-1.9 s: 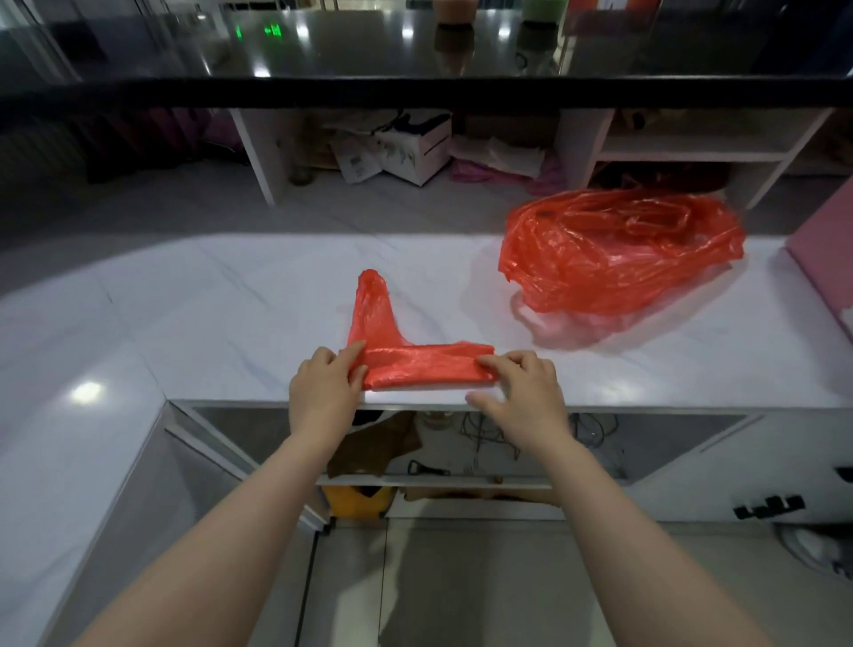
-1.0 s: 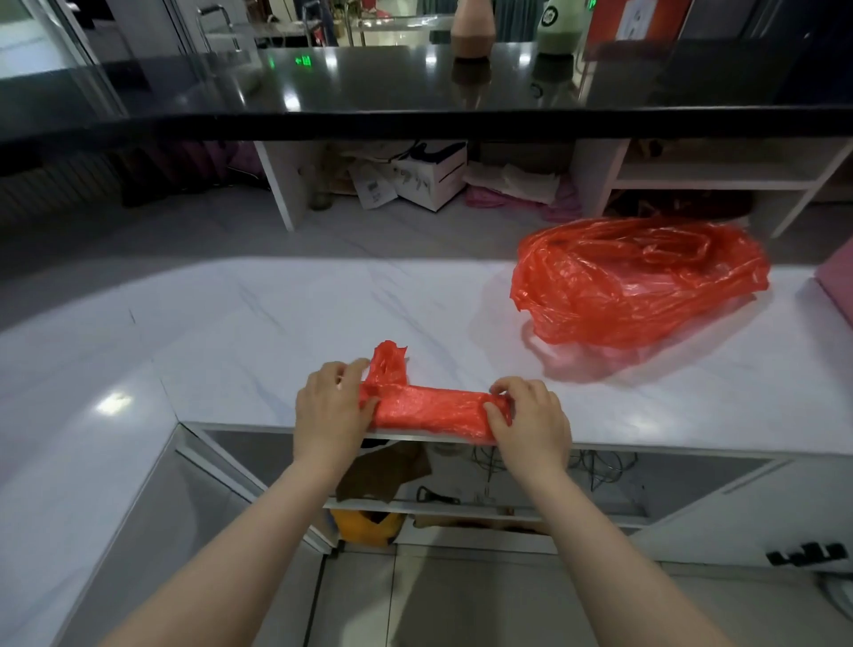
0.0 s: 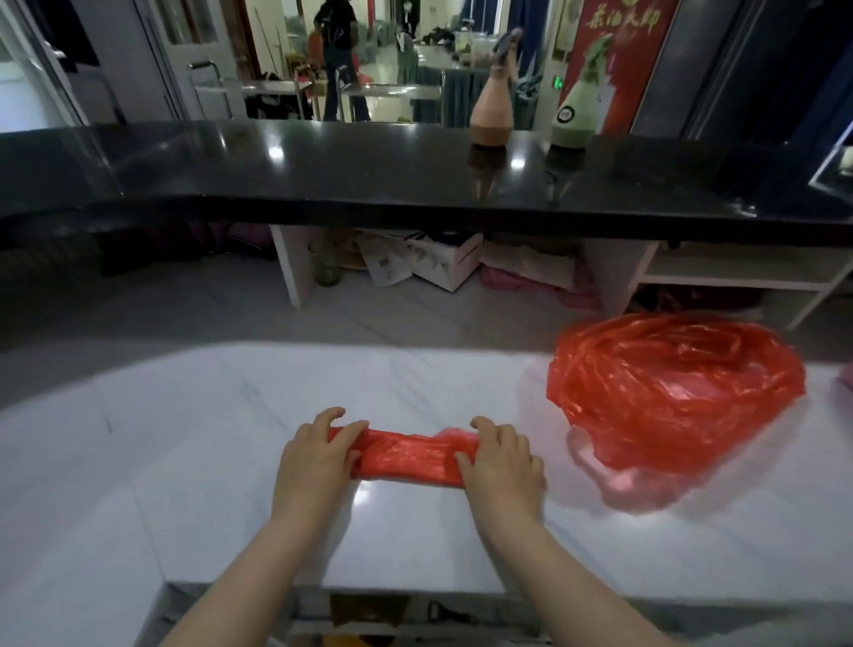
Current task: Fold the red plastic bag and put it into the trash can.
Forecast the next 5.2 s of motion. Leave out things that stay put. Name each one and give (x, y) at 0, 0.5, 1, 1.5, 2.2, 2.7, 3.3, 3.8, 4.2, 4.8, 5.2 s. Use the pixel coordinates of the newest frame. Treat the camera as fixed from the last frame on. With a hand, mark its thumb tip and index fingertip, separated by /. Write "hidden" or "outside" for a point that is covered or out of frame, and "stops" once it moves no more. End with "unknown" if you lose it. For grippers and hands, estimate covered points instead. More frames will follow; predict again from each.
red plastic bag: (407, 456) (323, 395) (327, 387) (326, 394) stops
red plastic bag: (673, 387) (673, 387) (673, 387) (673, 387) (732, 364) (710, 438) (588, 482) (597, 428) (597, 397) (634, 461) (625, 477)
left hand: (348, 454)/(360, 429) (316, 400)/(305, 363) (331, 394)/(310, 339) (508, 370)/(501, 317) (654, 409)/(618, 362) (672, 543)/(696, 473) (497, 542)/(457, 532) (359, 499)/(371, 491) (363, 471)/(362, 420) (487, 537)/(509, 529) (471, 471)/(496, 459)
right hand: (459, 450)/(472, 424) (322, 426)/(323, 377) (346, 402)/(347, 361) (569, 449)/(578, 385) (772, 400)/(766, 368) (835, 489)/(829, 478) outside outside outside (834, 524)/(805, 517) (801, 441)/(790, 434)

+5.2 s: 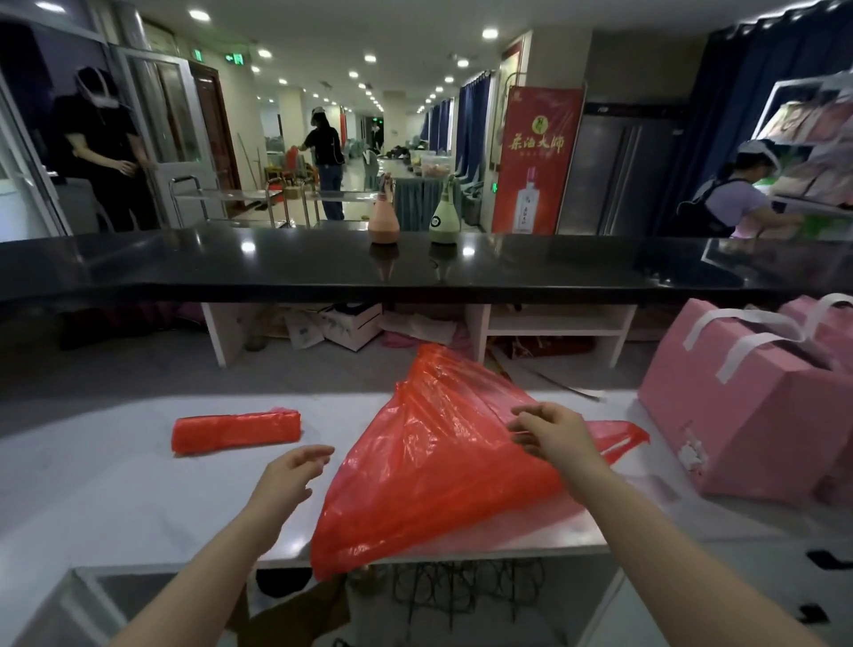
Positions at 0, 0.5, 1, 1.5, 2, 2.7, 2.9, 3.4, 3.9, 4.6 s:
red plastic bag: (440, 467) (452, 436) (452, 424) (449, 429) (428, 428) (433, 431) (431, 427) (437, 429) (434, 441) (429, 452)
left hand: (318, 462)/(334, 451) (384, 369)/(381, 378) (374, 370)/(379, 378) (386, 331)/(395, 335) (329, 344)/(330, 350) (327, 345)/(325, 353) (331, 335)/(330, 351) (341, 346)/(333, 366) (394, 395)/(387, 381) (368, 399)/(361, 378)
right hand: (520, 420)/(513, 415) (465, 332)/(461, 332) (506, 362)/(506, 363) (549, 351)/(556, 370) (557, 363)/(559, 359) (605, 374)/(602, 367) (604, 381)/(601, 366) (593, 381)/(590, 374) (463, 393)/(467, 372) (435, 410)/(447, 378)

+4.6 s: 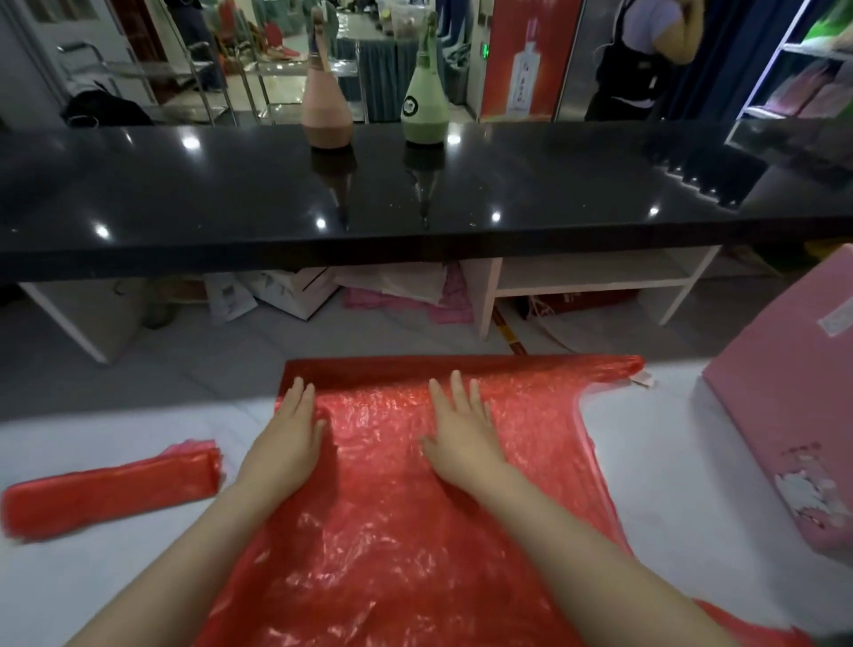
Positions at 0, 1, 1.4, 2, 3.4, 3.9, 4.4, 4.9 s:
red plastic bag: (413, 507) (432, 515) (418, 505) (419, 519) (412, 563) (420, 567) (393, 560) (400, 581)
left hand: (317, 417)/(306, 381) (305, 545)/(279, 476) (302, 584)/(293, 513) (317, 617)/(319, 536) outside outside outside outside
right hand: (421, 428)/(436, 373) (282, 411)/(282, 378) (291, 413)/(283, 378) (287, 411)/(308, 366) outside outside outside/(624, 609) outside

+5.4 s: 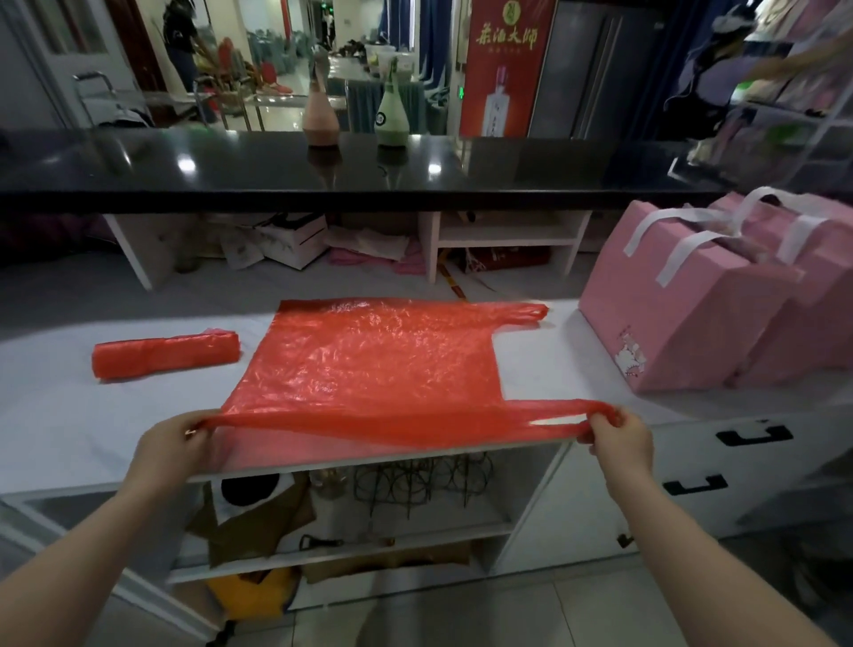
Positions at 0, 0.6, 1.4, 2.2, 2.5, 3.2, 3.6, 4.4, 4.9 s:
red plastic bag: (386, 374) (431, 346) (407, 327) (422, 341) (419, 341) (408, 349) (401, 356) (394, 356) (420, 357)
left hand: (208, 425)/(225, 417) (232, 371)/(240, 376) (265, 330)/(269, 353) (299, 360)/(299, 378) (290, 360)/(292, 378) (247, 375)/(243, 371) (336, 338)/(324, 316) (333, 338)/(322, 316) (411, 315)/(395, 296)
right hand: (596, 416)/(592, 412) (526, 399)/(546, 352) (487, 324)/(488, 320) (508, 351)/(513, 364) (509, 348)/(507, 354) (506, 341)/(514, 342) (423, 340)/(429, 305) (470, 321)/(491, 311) (518, 302)/(517, 287)

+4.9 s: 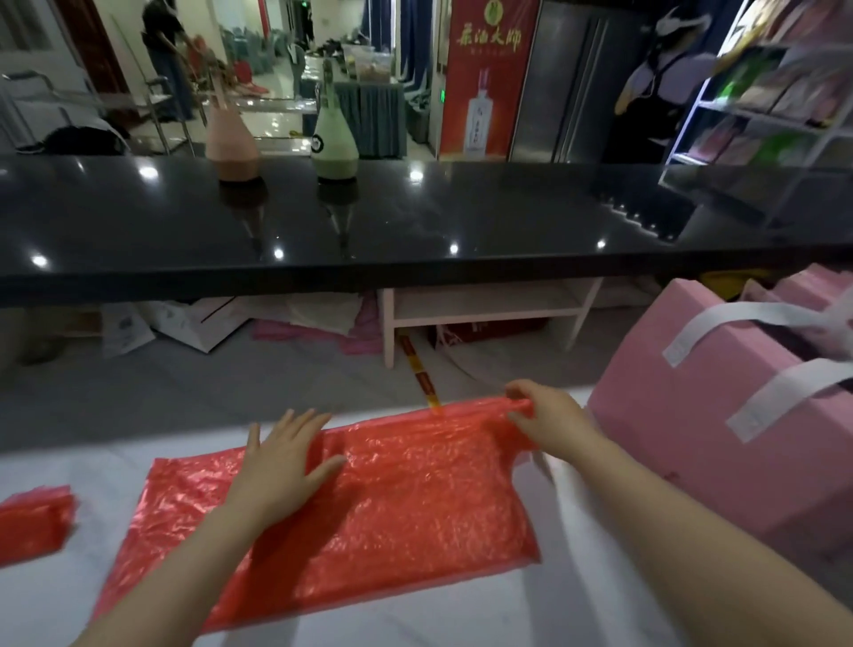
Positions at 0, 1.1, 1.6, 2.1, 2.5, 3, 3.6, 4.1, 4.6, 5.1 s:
red plastic bag: (360, 514) (366, 519) (374, 528) (382, 534) (370, 541) (360, 526) (336, 463) (329, 465) (339, 465) (353, 496)
left hand: (345, 453)/(328, 407) (346, 452)/(320, 447) (351, 461)/(342, 456) (334, 473)/(336, 470) (335, 495)/(335, 453) (234, 504)/(223, 472) (135, 485)/(79, 494) (128, 521)/(108, 505) (231, 477)/(202, 434) (279, 474)/(255, 424)
right hand: (506, 414)/(505, 385) (476, 438)/(482, 423) (504, 454)/(515, 459) (525, 446)/(513, 453) (525, 445)/(516, 436) (495, 447)/(498, 444) (465, 436)/(472, 434) (510, 426)/(500, 408) (399, 443)/(414, 390) (420, 481)/(426, 416)

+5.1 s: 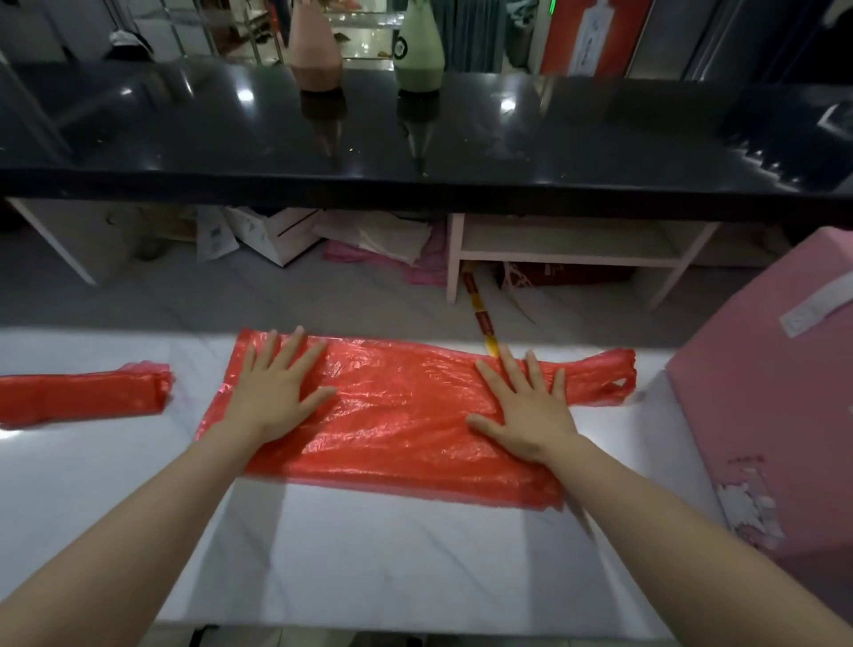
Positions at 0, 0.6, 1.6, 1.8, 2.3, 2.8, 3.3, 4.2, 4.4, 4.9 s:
red plastic bag: (400, 416) (407, 434) (366, 515) (340, 512) (211, 449) (263, 437) (258, 449) (260, 442) (261, 447) (252, 455)
left hand: (335, 384)/(318, 336) (337, 415)/(326, 363) (256, 518)/(281, 464) (234, 519)/(261, 479) (131, 498)/(144, 458) (163, 507)/(181, 467) (162, 646)/(211, 534) (189, 538)/(175, 565) (192, 548)/(173, 546) (197, 635)/(230, 544)
right hand: (466, 415)/(481, 355) (492, 411)/(535, 361) (446, 528)/(477, 486) (426, 523)/(445, 467) (265, 417)/(261, 359) (233, 524)/(261, 465) (263, 640)/(303, 525) (345, 536)/(350, 570) (345, 535)/(356, 560) (286, 622)/(324, 529)

